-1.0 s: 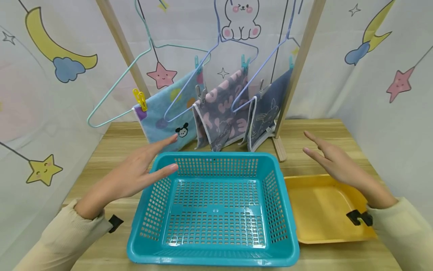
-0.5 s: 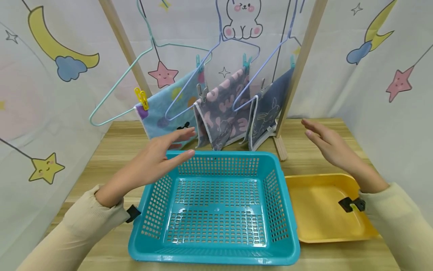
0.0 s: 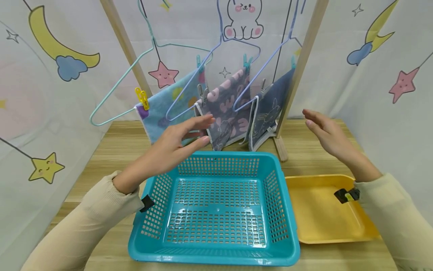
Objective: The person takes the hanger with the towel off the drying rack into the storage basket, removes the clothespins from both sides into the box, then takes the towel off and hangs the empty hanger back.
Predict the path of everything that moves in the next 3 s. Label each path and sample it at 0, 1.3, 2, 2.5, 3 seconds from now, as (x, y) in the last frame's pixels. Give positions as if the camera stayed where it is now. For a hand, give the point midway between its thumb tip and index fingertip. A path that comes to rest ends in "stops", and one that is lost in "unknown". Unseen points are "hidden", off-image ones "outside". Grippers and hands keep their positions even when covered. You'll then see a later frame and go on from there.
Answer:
left hand: (208, 128) (238, 94) (246, 87) (256, 87) (249, 83)
right hand: (299, 115) (297, 70) stops

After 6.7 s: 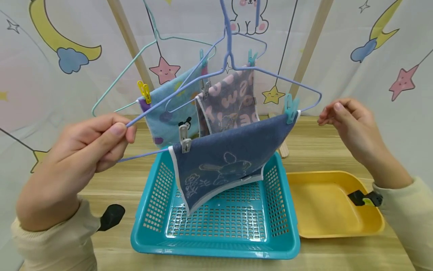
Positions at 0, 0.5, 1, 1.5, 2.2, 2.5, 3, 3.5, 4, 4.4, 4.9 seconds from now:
lavender wire hanger: (229, 66) (227, 89) (225, 99) (226, 105) (228, 112) (228, 112) (228, 113) (229, 113) (224, 110) stops
dark blue rabbit towel: (230, 158) (224, 172) (222, 175) (223, 178) (226, 181) (225, 180) (225, 181) (225, 183) (224, 179) stops
teal clothespin: (291, 108) (282, 127) (276, 133) (276, 137) (278, 143) (277, 145) (279, 145) (285, 151) (304, 144) (296, 198) (296, 198)
gray clothespin: (185, 139) (183, 150) (184, 155) (189, 158) (193, 162) (193, 162) (193, 162) (193, 163) (190, 160) stops
left hand: (125, 137) (128, 148) (134, 152) (144, 154) (149, 159) (150, 159) (151, 157) (150, 156) stops
right hand: (326, 109) (320, 121) (311, 130) (298, 137) (275, 138) (274, 142) (278, 143) (284, 144) (305, 140) (314, 157) (296, 157)

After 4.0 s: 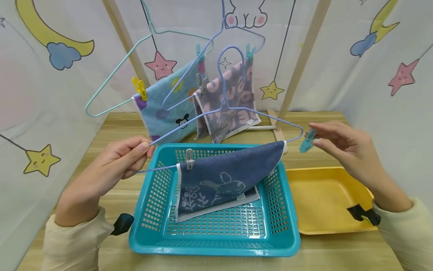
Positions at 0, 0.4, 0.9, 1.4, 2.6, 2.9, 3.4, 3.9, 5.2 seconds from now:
lavender wire hanger: (225, 107) (225, 107) (225, 107) (227, 107) (235, 109) (237, 110) (235, 109) stops
teal clothespin: (308, 142) (300, 196) stops
gray clothespin: (189, 159) (190, 158) (190, 159) (191, 158) (197, 159) (200, 162) (207, 158) (237, 163) hidden
left hand: (145, 154) (146, 154) (145, 155) (148, 154) (155, 154) (157, 154) (156, 154) stops
right hand: (307, 137) (316, 154) (297, 155) (257, 149) (193, 157) (196, 156) (207, 153) (237, 158) (303, 165)

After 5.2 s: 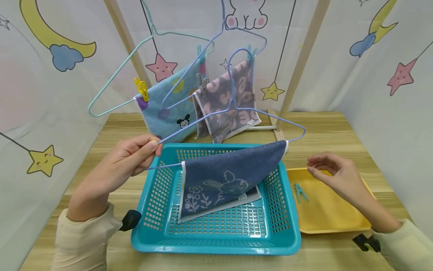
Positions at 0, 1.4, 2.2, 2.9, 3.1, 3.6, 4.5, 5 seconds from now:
lavender wire hanger: (233, 107) hidden (230, 106) (229, 103) (229, 103) (230, 105) (225, 103) (223, 96)
dark blue rabbit towel: (227, 179) (227, 181) (224, 177) (232, 159) (236, 158) (247, 148) (270, 164) (251, 174)
right hand: (303, 165) (244, 152) (243, 146) (251, 127) (258, 120) (276, 99) (300, 99) (269, 122)

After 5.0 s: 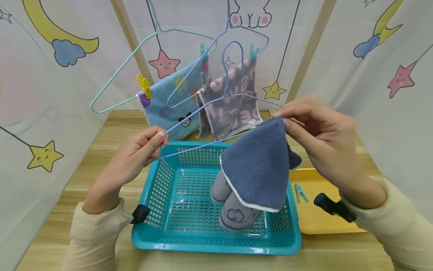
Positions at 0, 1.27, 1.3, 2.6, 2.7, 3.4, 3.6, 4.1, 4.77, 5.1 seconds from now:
lavender wire hanger: (227, 95) (228, 85) (228, 85) (233, 79) (234, 79) (234, 79) (234, 78) (234, 74) (249, 51) (258, 34)
dark blue rabbit towel: (256, 173) (238, 183) stops
left hand: (162, 143) (162, 137) (162, 137) (166, 131) (166, 131) (167, 130) (168, 130) (170, 125) (184, 104) (196, 89)
right hand: (274, 121) (267, 142) (268, 141) (300, 92) (301, 87) (300, 60) stops

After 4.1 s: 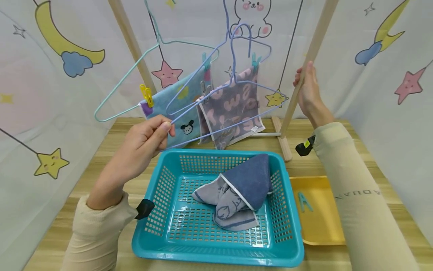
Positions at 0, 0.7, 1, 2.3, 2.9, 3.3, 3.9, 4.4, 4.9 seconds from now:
lavender wire hanger: (234, 82) (248, 60) (256, 44) (281, 16) (285, 38) stops
left hand: (170, 132) (184, 112) (194, 98) (235, 68) (244, 81) (244, 84) (241, 86) (219, 72) (196, 72)

